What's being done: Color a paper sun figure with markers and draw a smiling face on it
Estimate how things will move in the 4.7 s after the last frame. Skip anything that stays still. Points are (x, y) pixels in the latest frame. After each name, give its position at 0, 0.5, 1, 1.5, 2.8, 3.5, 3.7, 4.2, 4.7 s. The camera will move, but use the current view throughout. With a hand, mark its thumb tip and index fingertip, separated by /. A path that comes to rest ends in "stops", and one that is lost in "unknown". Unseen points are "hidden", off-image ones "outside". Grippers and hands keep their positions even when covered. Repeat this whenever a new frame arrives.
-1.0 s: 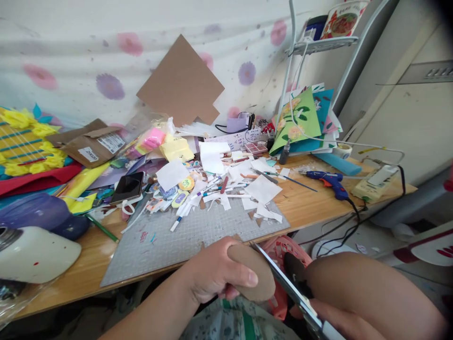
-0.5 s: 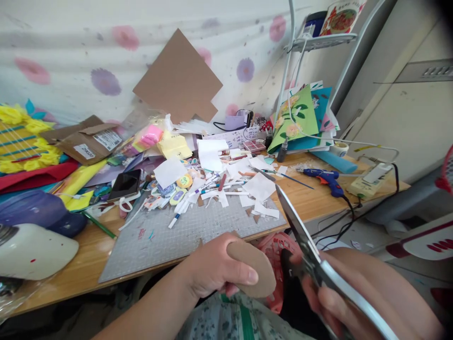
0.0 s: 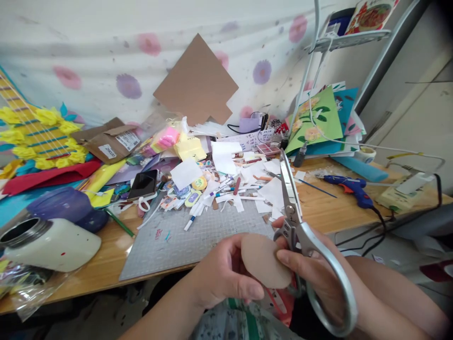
brown cardboard oval cutout: (265, 261) (248, 251) (249, 247) (242, 233) (254, 240) (265, 250) (262, 256) (246, 240) (255, 241)
large silver scissors: (299, 236) (279, 226) (279, 227) (287, 231) (300, 231) (296, 228) (292, 227) (293, 229) (296, 228)
left hand: (269, 299)/(270, 255) (243, 284)/(258, 232) (253, 279)/(254, 229) (234, 239)/(247, 221) (245, 242)/(244, 252) (260, 279)/(260, 232) (266, 293)/(263, 229) (246, 261)/(245, 216) (262, 268)/(247, 217)
right hand: (276, 251)/(277, 228) (261, 241)/(263, 219) (264, 242)/(263, 226) (270, 247)/(269, 227) (272, 239)/(281, 220) (277, 240)/(280, 222) (275, 242)/(274, 223) (274, 239)/(274, 223) (273, 242)/(278, 221)

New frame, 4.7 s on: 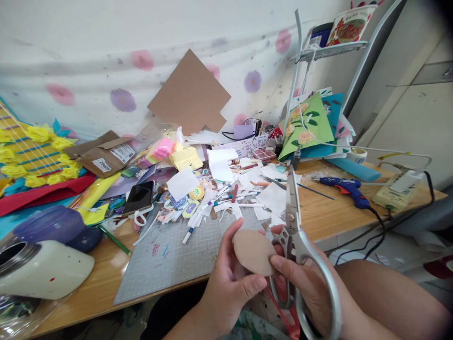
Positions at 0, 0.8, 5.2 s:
brown cardboard oval cutout: (255, 252) (240, 250) (262, 286)
large silver scissors: (295, 236) (299, 247) (328, 279)
left hand: (264, 282)/(245, 228) (241, 243)/(246, 250) (268, 291)/(273, 305)
right hand: (273, 253)/(277, 229) (292, 280)/(283, 240) (326, 313)/(312, 292)

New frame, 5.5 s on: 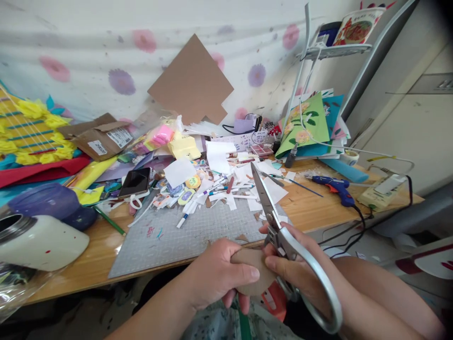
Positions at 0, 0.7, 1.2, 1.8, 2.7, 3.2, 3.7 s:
brown cardboard oval cutout: (253, 270) (243, 252) (247, 269) (256, 267) (224, 232) (223, 240) (246, 269)
large silver scissors: (299, 254) (279, 235) (291, 229) (291, 225) (259, 264) (271, 251) (285, 237)
left hand: (263, 275)/(260, 278) (240, 281)/(248, 234) (232, 280)/(265, 255) (239, 262)/(271, 254) (224, 223)/(228, 235) (223, 226)/(229, 240) (259, 266)/(256, 271)

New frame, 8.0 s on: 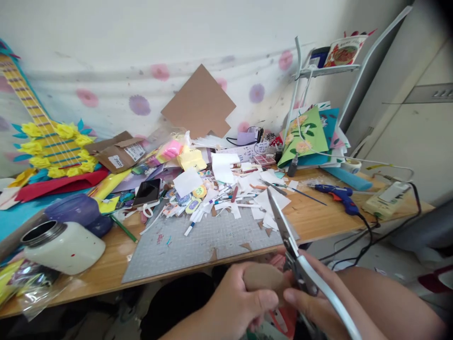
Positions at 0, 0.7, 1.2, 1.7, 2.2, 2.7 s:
brown cardboard oval cutout: (265, 281) (249, 285) (230, 268) (209, 249) (218, 263) (235, 221)
large silver scissors: (296, 261) (317, 208) (301, 198) (289, 191) stops
left hand: (279, 296)/(276, 286) (245, 283)/(240, 282) (251, 282)/(261, 290) (210, 245)/(209, 256) (220, 254)/(217, 266) (236, 218)/(234, 223)
right hand: (287, 292)/(277, 252) (318, 209)/(319, 201) (301, 200)/(304, 196) (276, 250)/(263, 243) (282, 252)/(263, 234) (289, 203)/(286, 206)

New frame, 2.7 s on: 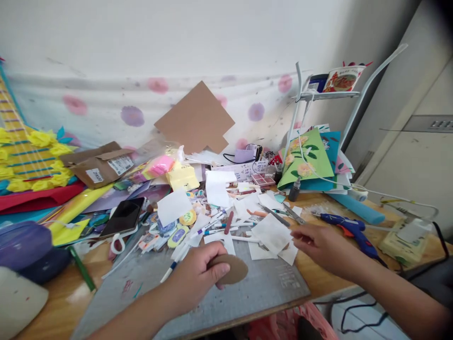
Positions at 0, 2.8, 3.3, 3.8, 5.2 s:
brown cardboard oval cutout: (229, 269) hidden (229, 289) (221, 269) hidden
white paper square: (272, 233) (272, 233) (272, 233) (272, 233) (192, 229)
right hand: (296, 241)/(293, 243) (217, 264)/(200, 250) (256, 250)/(243, 238) (253, 264)/(239, 238) (201, 221)/(205, 229)

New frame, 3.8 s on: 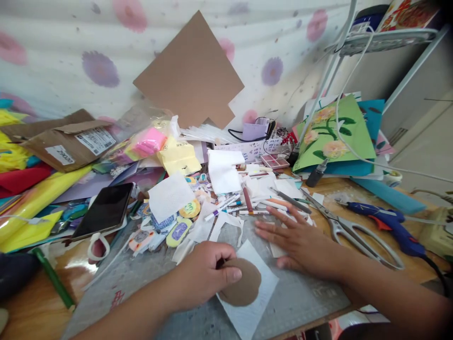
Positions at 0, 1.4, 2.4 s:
brown cardboard oval cutout: (240, 281) hidden (259, 288)
white paper square: (251, 293) (197, 230) (165, 268)
left hand: (242, 276)/(229, 282) outside (262, 297)/(257, 280)
right hand: (274, 265)/(255, 234) (209, 219)/(213, 227) (256, 284)/(265, 282)

